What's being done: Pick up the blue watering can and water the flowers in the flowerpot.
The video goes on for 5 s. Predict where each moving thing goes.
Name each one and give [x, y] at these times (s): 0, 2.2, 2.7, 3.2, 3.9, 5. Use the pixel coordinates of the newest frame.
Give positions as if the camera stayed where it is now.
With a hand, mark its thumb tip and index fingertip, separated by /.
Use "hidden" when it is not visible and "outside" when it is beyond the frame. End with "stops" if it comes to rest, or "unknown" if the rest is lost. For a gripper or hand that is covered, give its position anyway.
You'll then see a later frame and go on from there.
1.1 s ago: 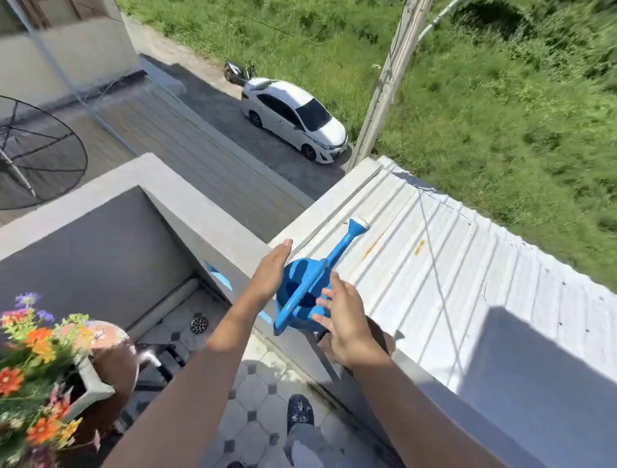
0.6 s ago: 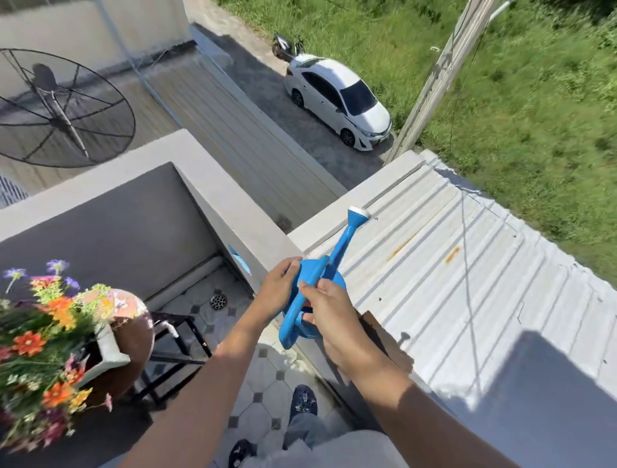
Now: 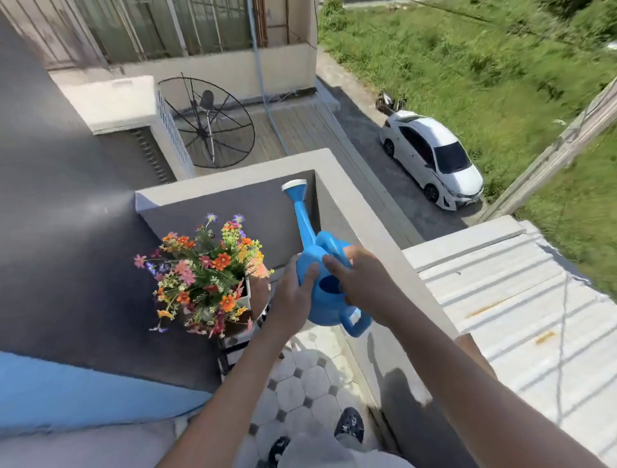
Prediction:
blue watering can: [325, 285] [271, 325] [251, 341] [277, 358] [318, 330] [261, 300]
left hand: [315, 264]/[313, 261] [230, 278]/[243, 305] [199, 302]/[219, 328] [225, 328]/[239, 357] [275, 294]/[282, 314] [240, 274]/[244, 283]
right hand: [323, 253]/[334, 268] [244, 253]/[243, 264] [197, 277]/[214, 278] [220, 304]/[233, 298] [280, 275]/[287, 279] [251, 253]/[267, 266]

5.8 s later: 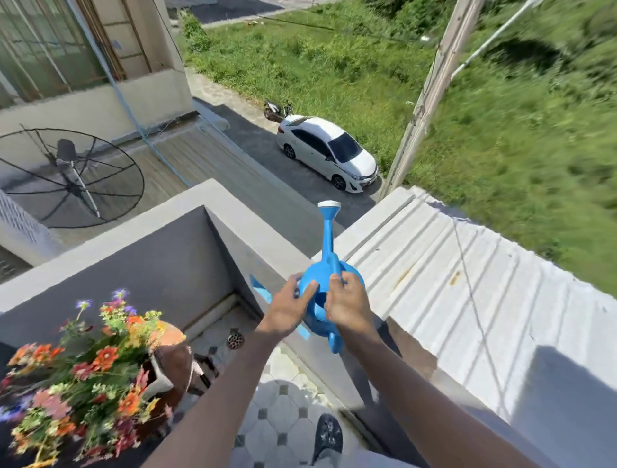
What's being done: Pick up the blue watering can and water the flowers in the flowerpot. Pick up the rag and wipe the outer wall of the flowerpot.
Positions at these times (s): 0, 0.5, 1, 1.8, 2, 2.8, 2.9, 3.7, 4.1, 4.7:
blue watering can: [326, 293] [347, 287] [339, 287] stops
brown rag: [409, 350] [409, 350] [409, 350] [400, 360] [398, 369] [243, 383] [217, 391] [207, 351] [198, 346] [127, 304]
white flowerpot with colorful flowers: [104, 381] [104, 381] [104, 381] [104, 381] [104, 381] [104, 381] [104, 381] [118, 386] [111, 382] [60, 339]
left hand: [318, 284]/[313, 281] [334, 271]/[339, 268] [329, 261]/[327, 258] [403, 352]/[384, 331] [400, 358]/[390, 349] [224, 381]/[227, 369] [197, 393]/[199, 380] [155, 389]/[153, 370] [134, 390]/[144, 378] [50, 380]/[51, 386]
right hand: [332, 272]/[327, 285] [353, 270]/[349, 273] [348, 271]/[348, 272] [421, 370]/[421, 360] [418, 373]/[420, 361] [262, 378]/[243, 383] [224, 408]/[215, 402] [198, 333]/[201, 343] [189, 330]/[191, 331] [126, 272]/[111, 292]

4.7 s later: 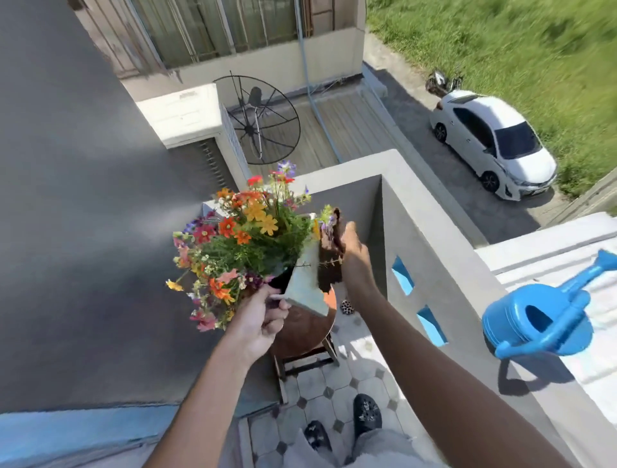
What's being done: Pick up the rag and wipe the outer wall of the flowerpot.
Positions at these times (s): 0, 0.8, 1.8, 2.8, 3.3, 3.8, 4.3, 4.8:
brown rag: [330, 251] [299, 236] [284, 233] [267, 277] [301, 221] [283, 265] [350, 211] [337, 233]
white flowerpot with colorful flowers: [265, 256] [250, 224] [248, 209] [244, 206] [247, 206] [247, 201] [265, 202] [261, 187]
left hand: [278, 291]/[280, 296] [253, 272]/[250, 283] [247, 261]/[248, 272] [228, 255]/[233, 266] [244, 263]/[240, 277] [251, 249]/[247, 257] [298, 247]/[299, 261] [290, 236]/[289, 243]
right hand: [348, 226]/[332, 238] [300, 216]/[294, 208] [294, 201]/[283, 207] [274, 278]/[267, 265] [313, 185]/[306, 187] [283, 267]/[274, 254] [353, 183]/[347, 177] [331, 235]/[321, 216]

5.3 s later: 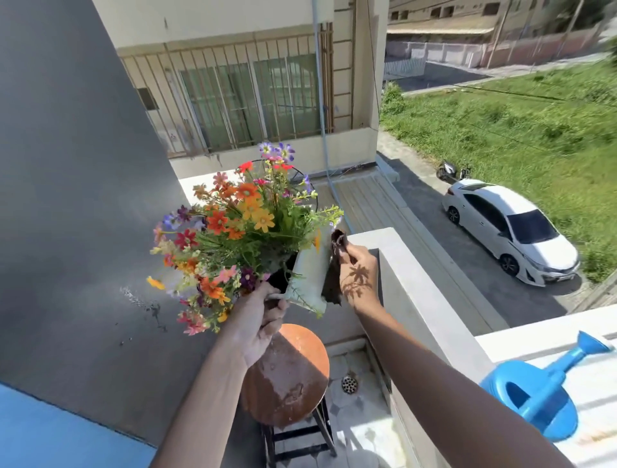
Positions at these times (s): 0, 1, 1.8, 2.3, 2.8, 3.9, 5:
brown rag: [335, 267] [334, 251] [359, 294] [328, 294] [309, 305] [333, 267] [319, 279]
white flowerpot with colorful flowers: [262, 247] [270, 234] [290, 252] [303, 239] [287, 245] [273, 246] [272, 234]
left hand: [277, 289]/[273, 297] [278, 274]/[283, 284] [260, 266]/[253, 285] [244, 282]/[251, 300] [304, 262]/[311, 281] [269, 282]/[284, 291] [264, 271]/[281, 279]
right hand: [339, 246]/[332, 247] [339, 228]/[334, 219] [355, 248]/[364, 249] [347, 251]/[351, 261] [317, 257]/[314, 266] [335, 245]/[334, 239] [320, 277]/[318, 274]

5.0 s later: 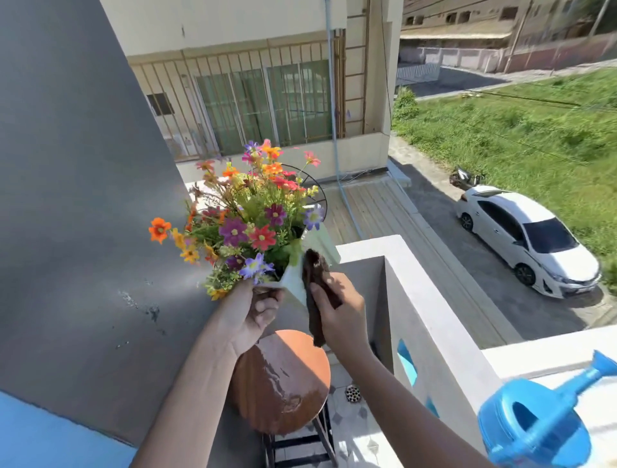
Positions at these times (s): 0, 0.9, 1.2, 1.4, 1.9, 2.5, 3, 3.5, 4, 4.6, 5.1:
brown rag: [315, 288] [343, 255] [321, 263] [313, 286] [342, 246] [359, 287] [328, 296] [302, 304] [325, 243] [294, 281] [289, 273]
white flowerpot with colorful flowers: [268, 241] [280, 238] [278, 225] [272, 222] [283, 234] [286, 250] [293, 236] [275, 238] [256, 240] [250, 247] [229, 252]
left hand: [260, 278]/[275, 287] [281, 283]/[297, 286] [278, 271]/[285, 271] [283, 268]/[295, 271] [270, 274]/[284, 289] [242, 274]/[245, 286] [276, 269]/[284, 295] [290, 265]/[306, 287] [263, 281]/[269, 294] [258, 288]/[259, 298] [241, 291]/[247, 300]
right hand: [316, 286]/[315, 283] [351, 236]/[343, 236] [320, 265]/[320, 252] [315, 275]/[312, 265] [348, 212]/[344, 212] [344, 239]/[336, 253] [334, 261]/[346, 259] [302, 264]/[312, 284] [326, 224]/[326, 214] [292, 267]/[294, 250] [289, 257]/[292, 248]

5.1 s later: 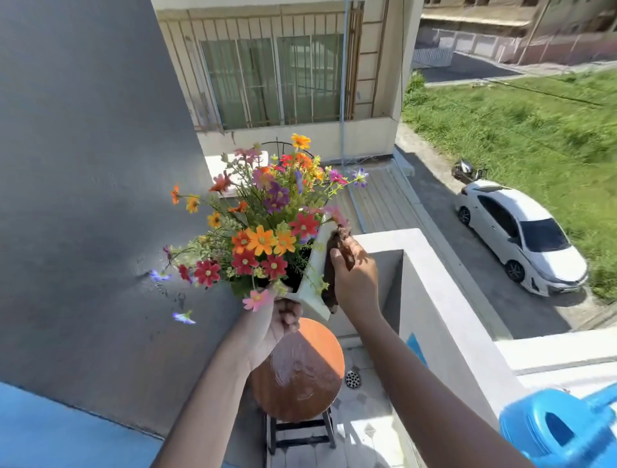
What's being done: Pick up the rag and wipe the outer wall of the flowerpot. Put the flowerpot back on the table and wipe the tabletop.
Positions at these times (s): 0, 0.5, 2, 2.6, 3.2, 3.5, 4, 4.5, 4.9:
brown rag: [333, 268] [329, 269] [264, 390] [305, 323] [256, 361] [288, 319] [254, 351] [253, 366] [309, 328]
white flowerpot with colorful flowers: [275, 243] [278, 254] [249, 257] [251, 254] [254, 249] [252, 247] [253, 249] [255, 253] [258, 260]
left hand: [285, 286]/[293, 297] [277, 296]/[286, 304] [256, 279]/[265, 282] [256, 271]/[265, 275] [257, 259]/[266, 263] [256, 259]/[265, 261] [257, 259]/[265, 262] [259, 263]/[268, 268] [262, 274]/[272, 278]
right hand: [335, 252]/[336, 242] [331, 248]/[330, 238] [276, 409]/[262, 394] [306, 342]/[313, 332] [267, 366]/[256, 358] [293, 328]/[291, 320] [266, 356]/[255, 348] [262, 377]/[255, 366] [319, 340]/[316, 332]

